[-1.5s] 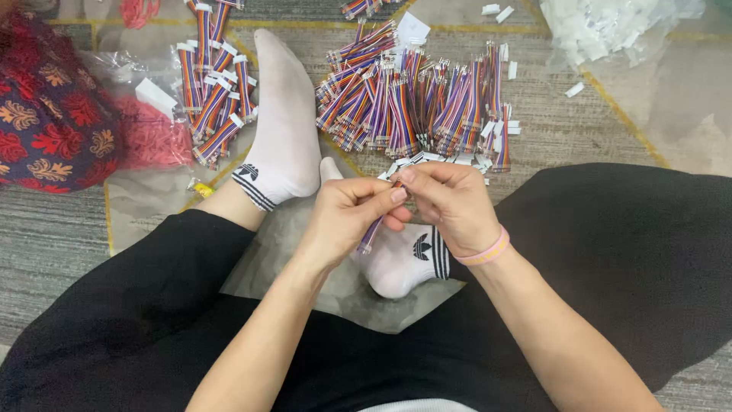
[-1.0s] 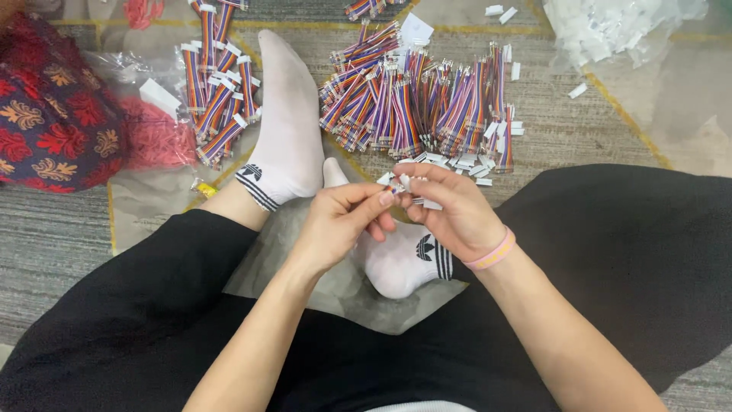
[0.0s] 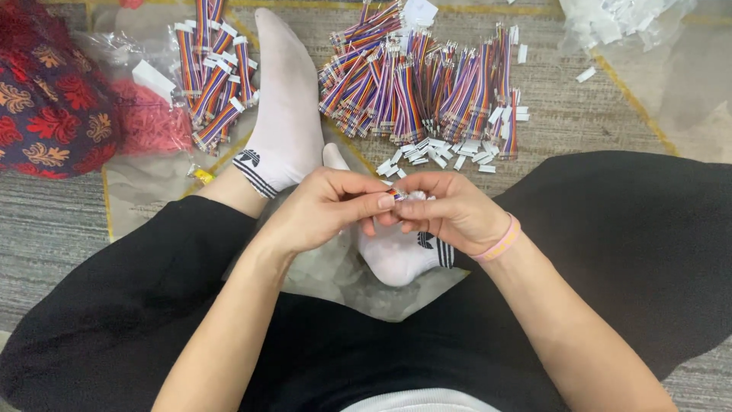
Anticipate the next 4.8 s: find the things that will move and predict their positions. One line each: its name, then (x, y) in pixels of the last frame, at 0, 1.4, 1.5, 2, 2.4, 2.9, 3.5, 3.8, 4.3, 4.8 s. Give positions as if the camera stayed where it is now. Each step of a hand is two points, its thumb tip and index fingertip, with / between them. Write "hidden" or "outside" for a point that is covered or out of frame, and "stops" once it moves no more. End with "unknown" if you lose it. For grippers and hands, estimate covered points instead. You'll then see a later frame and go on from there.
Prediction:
left hand: (390, 202)/(397, 201) (381, 211)/(384, 218) (379, 212)/(381, 219) (383, 219)/(383, 230) (378, 214)/(378, 227) (378, 204)/(373, 219) (372, 210)/(378, 226) (374, 207)/(380, 225) (376, 213)/(376, 229) (367, 206)/(365, 210)

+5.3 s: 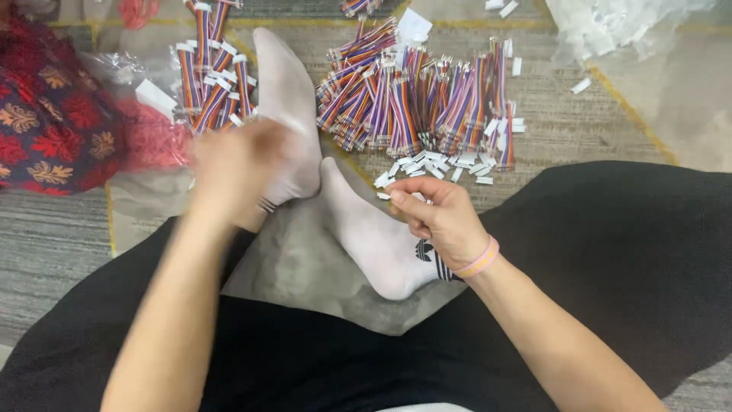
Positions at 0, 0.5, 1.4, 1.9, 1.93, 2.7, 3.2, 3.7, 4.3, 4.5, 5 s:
multicolored ribbon cable: hidden hidden (371, 149) (387, 212) (390, 218) (376, 202) (382, 216) (372, 220) (357, 228) (354, 226) (360, 223)
white plastic connector: hidden hidden hidden hidden hidden hidden (404, 185) (405, 202) (403, 208) stops
handful of white plastic connectors: (420, 198) (434, 210) hidden hidden hidden (431, 195) (432, 208) (431, 214) (437, 221) stops
left hand: (281, 152)/(274, 138) (417, 146)/(400, 149) (398, 170)/(402, 175) (406, 189)/(408, 200) (406, 193)/(409, 204) (391, 189)/(400, 194) (395, 209)/(405, 211) (387, 214)/(399, 213) (382, 223)/(383, 233) (382, 219)/(384, 229) (378, 224)/(380, 234)
right hand: (393, 195)/(390, 189) (417, 172)/(411, 177) (394, 188)/(392, 185) (407, 163)/(403, 171) (403, 168)/(399, 174) (428, 177)/(403, 155) (413, 186)/(400, 171) (407, 212)/(396, 196) (414, 213)/(399, 199) (412, 213)/(398, 196) (408, 211)/(397, 195)

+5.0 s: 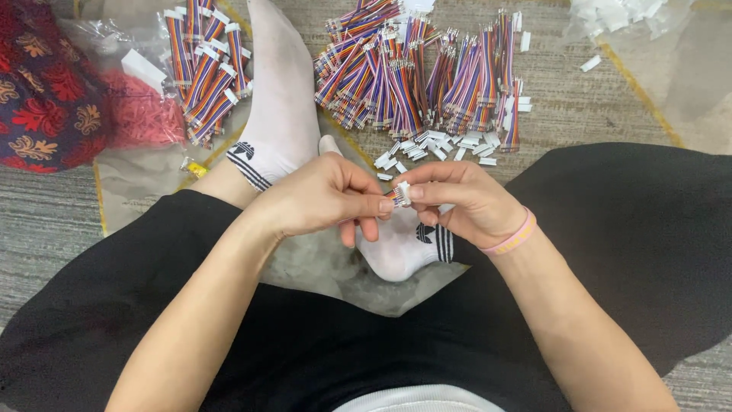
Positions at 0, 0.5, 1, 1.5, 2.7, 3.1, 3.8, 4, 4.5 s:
multicolored ribbon cable: (366, 208) (365, 203) (367, 202) (380, 200) (374, 193) (195, 68) stops
multicolored ribbon cable: hidden hidden hidden hidden hidden hidden (422, 120) (400, 146) (388, 139)
white plastic connector: (404, 192) (401, 195) (399, 196) (406, 192) (400, 183) (198, 35) stops
handful of white plastic connectors: (444, 206) (441, 200) (435, 189) (437, 191) (430, 187) (434, 191) (441, 198) (443, 200) hidden
left hand: (384, 210)/(386, 220) (382, 208)/(380, 215) (380, 208)/(379, 217) (382, 206)/(385, 223) (381, 192)/(381, 210) (325, 116)/(318, 107) (406, 139)/(403, 147) (403, 154)/(416, 159) (410, 165)/(418, 179)
right hand: (415, 197)/(403, 181) (410, 200)/(399, 182) (404, 202)/(399, 186) (401, 197)/(401, 183) (395, 187)/(392, 174) (406, 176)/(405, 177) (415, 161)/(415, 179) (409, 163)/(419, 181) (408, 183)/(404, 183)

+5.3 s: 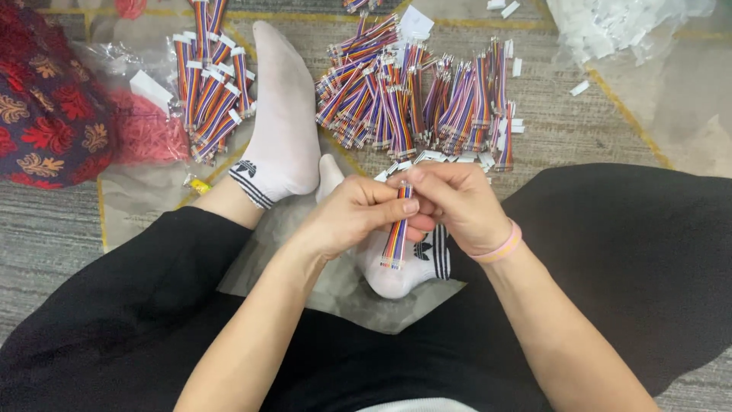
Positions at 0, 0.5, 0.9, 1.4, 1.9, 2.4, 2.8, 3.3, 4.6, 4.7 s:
multicolored ribbon cable: (398, 227) (389, 215) (374, 218) (375, 228) (373, 226) (371, 229) (371, 221) (361, 225) stops
handful of white plastic connectors: hidden (443, 206) (426, 199) (419, 190) (420, 205) (432, 218) (431, 212) (440, 222) (435, 207) (435, 206)
left hand: (419, 204)/(420, 218) (407, 185)/(414, 204) (391, 193)/(401, 200) (393, 211)/(400, 220) (392, 209)/(398, 216) (390, 218)/(397, 222) (390, 225)/(399, 228) (386, 220)/(385, 231) (383, 225)/(381, 232) (382, 225)/(382, 231)
right hand: (411, 172)/(394, 181) (422, 166)/(401, 168) (418, 186)/(400, 165) (426, 173)/(397, 160) (423, 176)/(395, 168) (402, 202)/(393, 192) (407, 218)/(395, 201) (413, 214)/(401, 199) (403, 217)/(398, 202) (403, 216)/(398, 202)

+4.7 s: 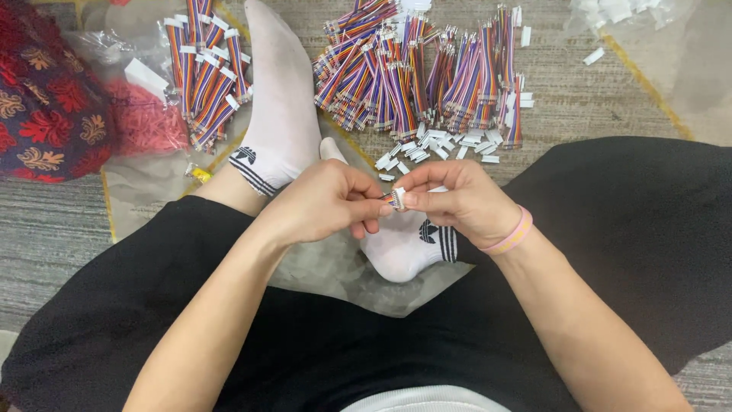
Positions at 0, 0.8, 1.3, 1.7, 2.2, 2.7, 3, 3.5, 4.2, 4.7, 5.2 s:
multicolored ribbon cable: (366, 208) (366, 203) (366, 203) (366, 200) (358, 220) (359, 235) (365, 207) (361, 204) (368, 188) (370, 181) (370, 181)
white plastic connector: (399, 198) (397, 187) (397, 187) (398, 186) (395, 193) (390, 200) (394, 191) (389, 198) (400, 179) stops
handful of white plastic connectors: (438, 191) (434, 189) (433, 188) (433, 186) (430, 189) (426, 193) (430, 191) (422, 198) (438, 206) stops
left hand: (383, 212)/(383, 218) (386, 200)/(391, 209) (382, 201)/(388, 223) (374, 197)/(377, 211) (364, 207)/(380, 216) (360, 225)/(383, 218) (376, 206)/(384, 214) (374, 200)/(366, 220) (384, 202)/(379, 202) (379, 188)/(373, 191) (387, 188)/(384, 188)
right hand: (405, 202)/(400, 188) (400, 195)/(397, 183) (399, 195)/(398, 181) (399, 195)/(398, 180) (395, 197)/(394, 182) (390, 205)/(387, 191) (396, 198)/(394, 185) (387, 202)/(386, 194) (400, 185)/(398, 172) stops

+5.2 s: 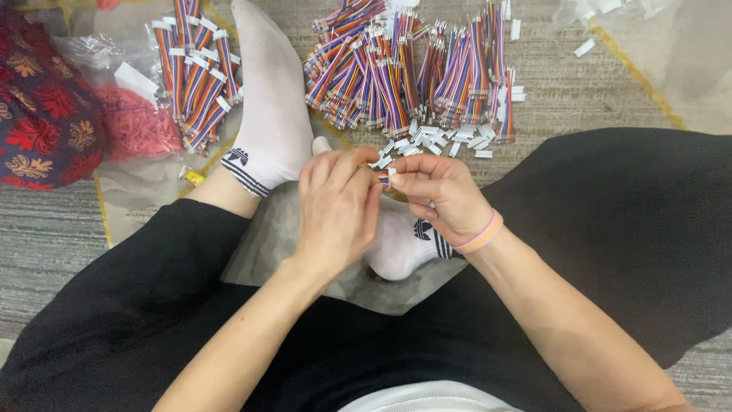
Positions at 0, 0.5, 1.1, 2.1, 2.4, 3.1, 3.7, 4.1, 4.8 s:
multicolored ribbon cable: (361, 181) (186, 79) stops
multicolored ribbon cable: hidden hidden (405, 115) (370, 154) (390, 204) (379, 190) (368, 198) (347, 175) (398, 90)
white plastic connector: (392, 176) (172, 49) stops
handful of white plastic connectors: (431, 205) hidden hidden hidden hidden (435, 185) (410, 160) (412, 157) (411, 180)
left hand: (379, 187)/(376, 187) (359, 109)/(357, 98) (393, 143)/(396, 145) (359, 122)/(375, 117) (407, 182)/(413, 180) (395, 166)/(401, 168) (385, 176)/(392, 174) (359, 150)/(366, 145) (402, 96)/(412, 92)
right hand: (392, 181)/(391, 168) (397, 165)/(391, 167) (415, 147)/(407, 152) (389, 189)/(386, 190) (396, 155)/(387, 159) (407, 137)/(393, 151) (402, 171)/(388, 142) (400, 168)/(390, 148) (405, 156)/(402, 152)

